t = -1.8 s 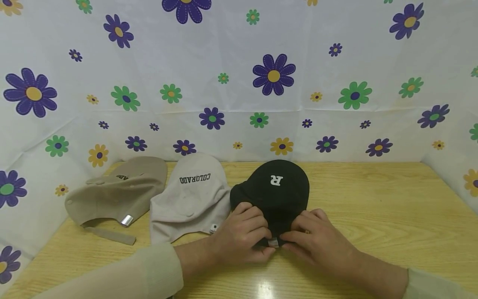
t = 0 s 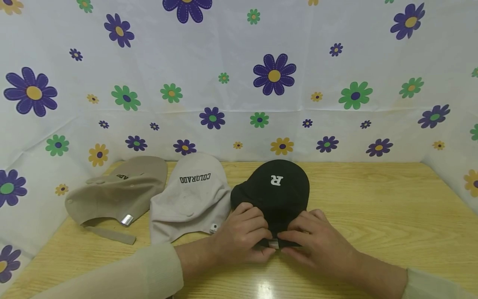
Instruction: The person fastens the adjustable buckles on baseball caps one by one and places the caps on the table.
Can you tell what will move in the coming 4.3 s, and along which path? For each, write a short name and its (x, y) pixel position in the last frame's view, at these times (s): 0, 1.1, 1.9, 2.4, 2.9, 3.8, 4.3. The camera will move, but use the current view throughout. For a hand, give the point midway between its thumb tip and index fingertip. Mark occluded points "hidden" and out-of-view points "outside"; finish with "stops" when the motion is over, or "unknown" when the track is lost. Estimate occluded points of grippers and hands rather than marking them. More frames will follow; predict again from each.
right hand: (271, 240) (275, 238) (279, 238) (275, 237) (276, 235) (283, 232) (286, 233)

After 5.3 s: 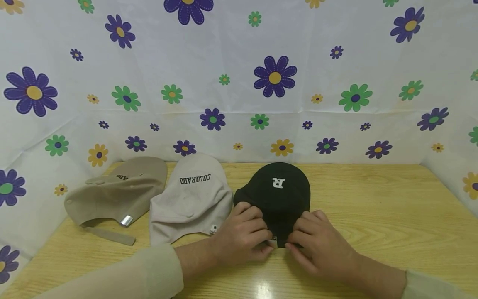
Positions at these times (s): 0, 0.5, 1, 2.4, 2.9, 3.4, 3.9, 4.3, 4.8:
black baseball cap with white R: (274, 199) (275, 199) (276, 199) (277, 206) (278, 203) (283, 201) (287, 201) (298, 201) (318, 201)
left hand: (262, 234) (263, 234) (263, 231) (267, 240) (268, 236) (271, 240) (269, 241) (259, 242) (237, 238)
right hand: (276, 240) (283, 240) (285, 241) (271, 245) (271, 242) (277, 241) (279, 239) (289, 238) (307, 238)

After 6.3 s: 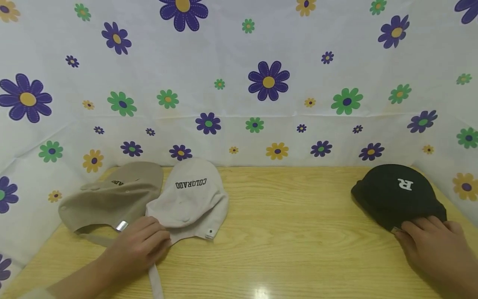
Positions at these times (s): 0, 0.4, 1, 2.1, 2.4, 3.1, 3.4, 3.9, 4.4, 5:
black baseball cap with white R: (399, 198) (414, 198) (412, 196) (414, 200) stops
light grey COLORADO baseball cap: (188, 203) (188, 203) (188, 203) (194, 205) (197, 205) (205, 209) (213, 211) (227, 214) (243, 215) (266, 216)
left hand: (168, 235) (160, 230) (160, 221) (168, 223) (173, 223) (181, 229) (190, 232) (205, 233) (222, 234) (245, 234)
right hand: (379, 227) (393, 224) (395, 223) (379, 225) (376, 226) (357, 226) (346, 225) (333, 226) (312, 231) (295, 237)

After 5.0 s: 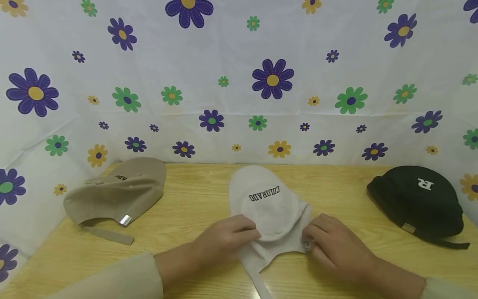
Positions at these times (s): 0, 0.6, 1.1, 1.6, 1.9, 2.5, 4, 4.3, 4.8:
left hand: (247, 231) (247, 225) (234, 222) (237, 242) (253, 279) (252, 293) (261, 260) (255, 258) (255, 257)
right hand: (296, 235) (296, 245) (290, 245) (288, 246) (287, 246) (276, 247) (271, 245) (270, 242) (270, 241)

